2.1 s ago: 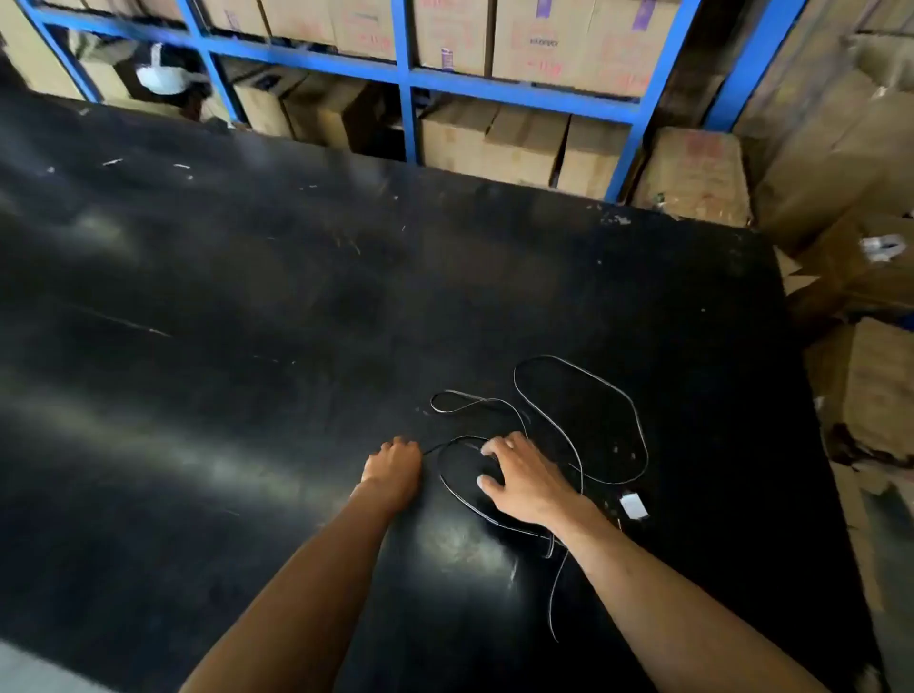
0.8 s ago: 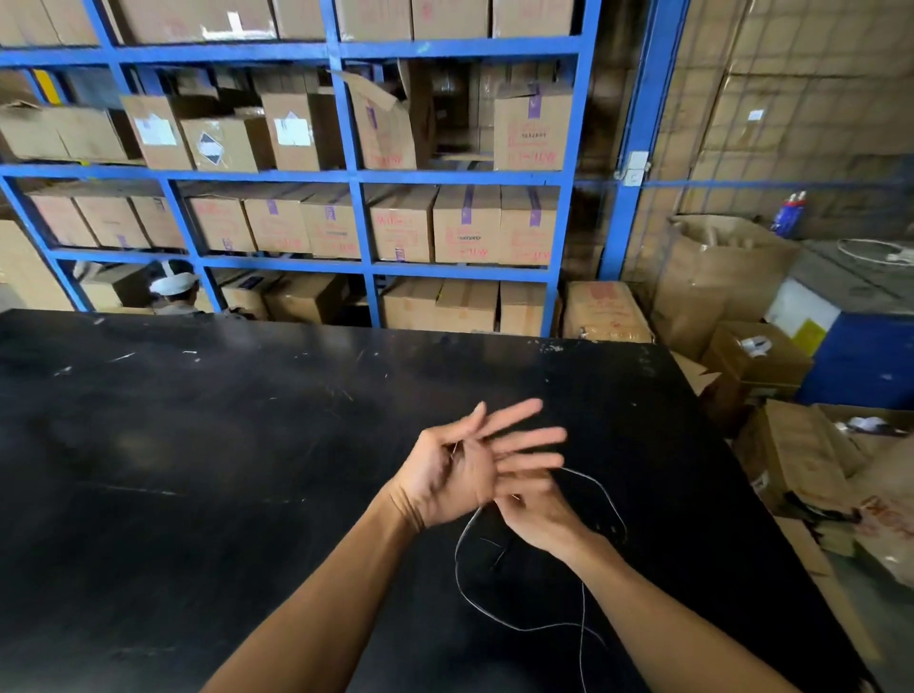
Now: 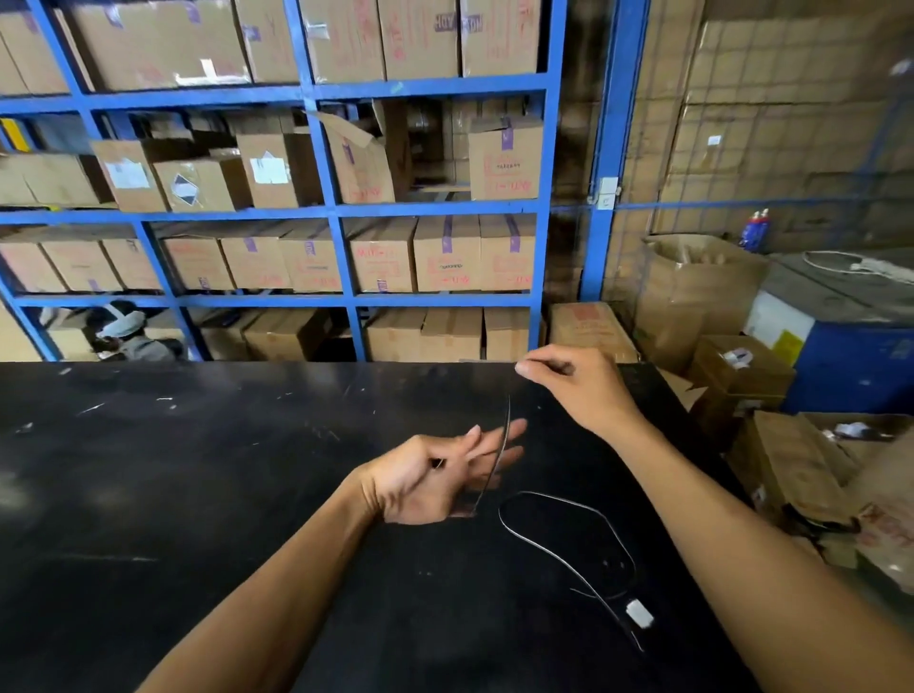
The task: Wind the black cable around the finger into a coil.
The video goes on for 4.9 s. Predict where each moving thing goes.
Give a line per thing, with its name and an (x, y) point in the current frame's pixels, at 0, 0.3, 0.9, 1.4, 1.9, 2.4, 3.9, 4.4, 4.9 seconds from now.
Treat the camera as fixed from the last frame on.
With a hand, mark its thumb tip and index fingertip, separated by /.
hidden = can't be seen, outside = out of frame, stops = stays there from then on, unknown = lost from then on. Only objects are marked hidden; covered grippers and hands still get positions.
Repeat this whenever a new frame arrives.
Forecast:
black cable: (500, 457) (438, 386) (495, 428) (430, 349) (480, 431) (414, 345) (473, 428) (448, 354) (444, 430)
left hand: (485, 427)/(517, 423) (395, 334)/(432, 311) (475, 402)/(509, 393) (388, 308)/(426, 285) (465, 408)/(495, 411) (374, 312)/(410, 291) (454, 398)/(482, 405) (408, 323)/(457, 302) (437, 397)/(459, 417)
right hand: (520, 368)/(517, 360) (477, 464)/(461, 480) (528, 284)/(523, 301) (483, 450)/(482, 481) (516, 301)/(511, 299) (471, 457)/(462, 478) (529, 328)/(530, 341) (480, 435)/(465, 443) (531, 330)/(527, 348)

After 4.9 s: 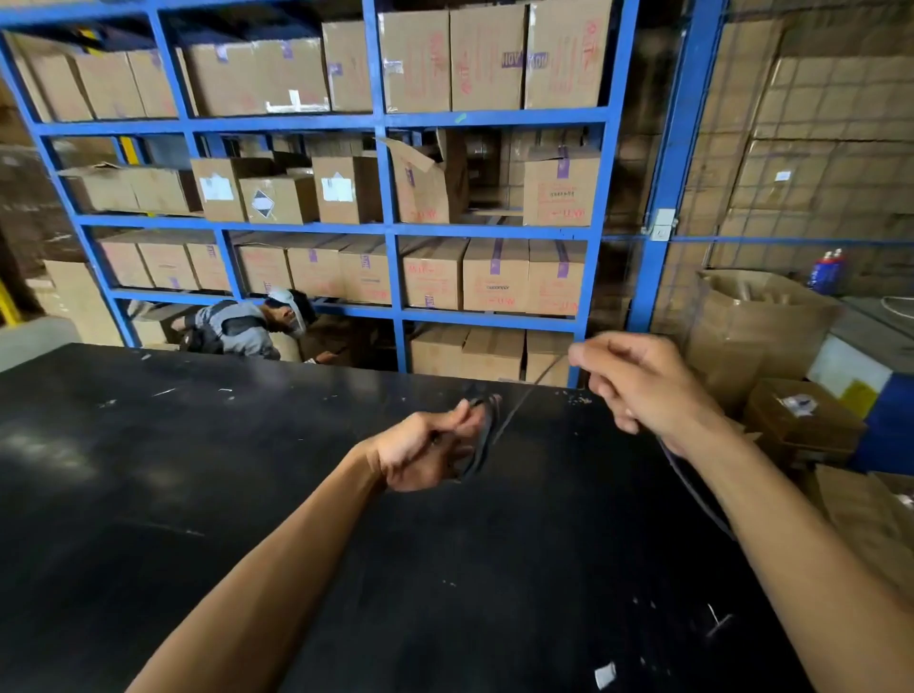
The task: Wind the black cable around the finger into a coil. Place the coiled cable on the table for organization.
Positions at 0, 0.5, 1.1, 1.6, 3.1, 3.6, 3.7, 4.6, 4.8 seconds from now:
black cable: (481, 436) (502, 387) (525, 482) (467, 386) (481, 389) (504, 416) (505, 422) (534, 498) (538, 506)
left hand: (477, 405)/(496, 426) (476, 354)/(517, 340) (516, 446)/(549, 457) (443, 355)/(479, 355) (448, 360)/(488, 348) (485, 387)/(529, 405) (486, 389)/(530, 416) (535, 449)/(521, 481) (545, 460)/(519, 489)
right hand: (572, 348)/(566, 365) (516, 435)/(504, 442) (545, 364)/(544, 377) (521, 462)/(514, 482) (517, 458)/(499, 444) (517, 444)/(516, 434) (515, 444)/(525, 419) (545, 463)/(541, 391) (548, 485)/(508, 416)

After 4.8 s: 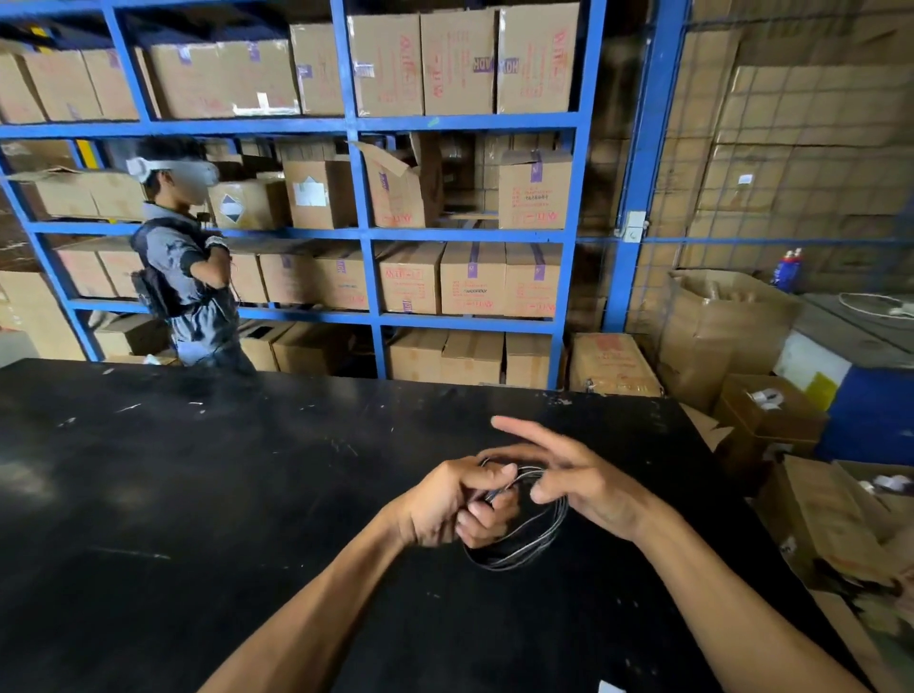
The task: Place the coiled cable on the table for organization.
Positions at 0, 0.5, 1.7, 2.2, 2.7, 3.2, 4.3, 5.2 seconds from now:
black cable: (520, 517) (497, 497) (543, 578) (604, 595) (617, 579) (603, 582) (592, 570) (632, 584)
left hand: (525, 470)/(500, 501) (487, 418)/(482, 477) (533, 536)/(531, 539) (579, 559)/(585, 548) (603, 543)/(617, 554) (580, 560)/(586, 554) (574, 548)/(580, 542) (613, 564)/(627, 565)
right hand: (528, 496)/(487, 425) (514, 446)/(496, 433) (546, 509)/(541, 523) (598, 544)/(597, 556) (614, 527)/(611, 538) (641, 539)/(625, 554) (624, 572)/(623, 571) (650, 553)/(659, 550)

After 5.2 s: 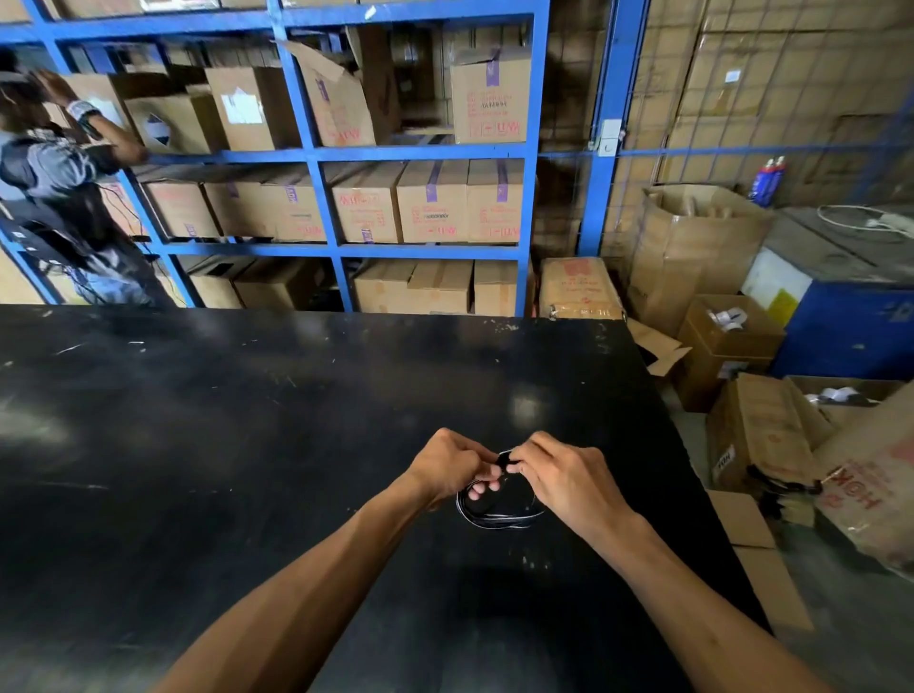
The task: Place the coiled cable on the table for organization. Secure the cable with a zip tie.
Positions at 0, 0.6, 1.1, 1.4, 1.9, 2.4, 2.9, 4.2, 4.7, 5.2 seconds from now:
black cable: (500, 493) (503, 475) (488, 416) (505, 423) (516, 429) (511, 464) (499, 463) (531, 476) (516, 519) (513, 535)
black zip tie: (592, 513) (592, 513) (592, 513) (592, 513) (592, 513) (592, 513) (592, 513) (592, 513) (592, 513) (573, 520)
small white tag: hidden hidden hidden hidden hidden hidden (525, 490) (563, 491) (542, 534) (538, 551)
left hand: (487, 476)/(499, 477) (494, 458)/(498, 457) (456, 401)/(466, 411) (463, 409)/(471, 400) (511, 439)/(494, 400) (496, 444)/(499, 456) (478, 422)/(491, 421) (516, 440)/(532, 436) (499, 487)/(513, 486) (501, 501)/(515, 500)
right hand: (519, 465)/(526, 462) (531, 448)/(531, 438) (514, 424)/(522, 411) (519, 420)/(520, 418) (525, 438)/(531, 439) (512, 441)/(507, 405) (517, 421)/(519, 404) (542, 452)/(537, 444) (612, 502)/(609, 492) (569, 517)/(575, 519)

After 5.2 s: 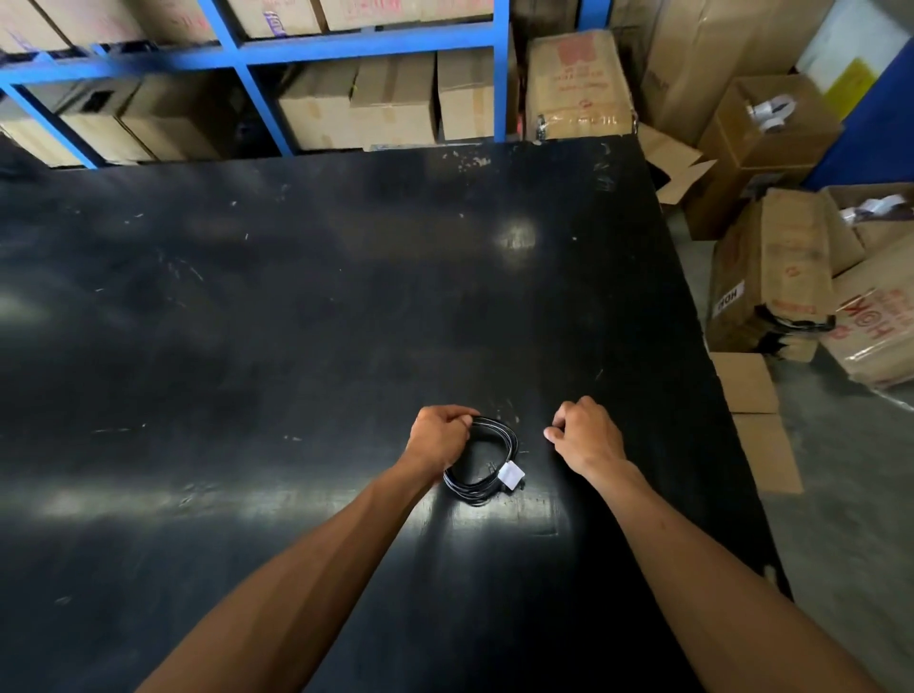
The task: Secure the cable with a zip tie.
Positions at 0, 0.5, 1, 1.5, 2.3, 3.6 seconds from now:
black cable: (480, 460) (483, 459) (496, 464) (495, 464) (490, 466) (534, 440)
black zip tie: (554, 427) (554, 436) (501, 412) (500, 405) (519, 401) hidden
small white tag: (510, 474) (515, 472) hidden hidden (528, 494) (572, 416)
left hand: (465, 419)/(482, 418) (464, 419)/(480, 417) (479, 422)/(500, 411) (481, 420)/(481, 431) (476, 428)/(507, 418) (511, 448)/(508, 437)
right hand: (548, 428)/(556, 428) (560, 443)/(561, 440) (511, 430)/(521, 424) (524, 443)/(529, 443) (519, 425)/(514, 398) (558, 453)/(576, 402)

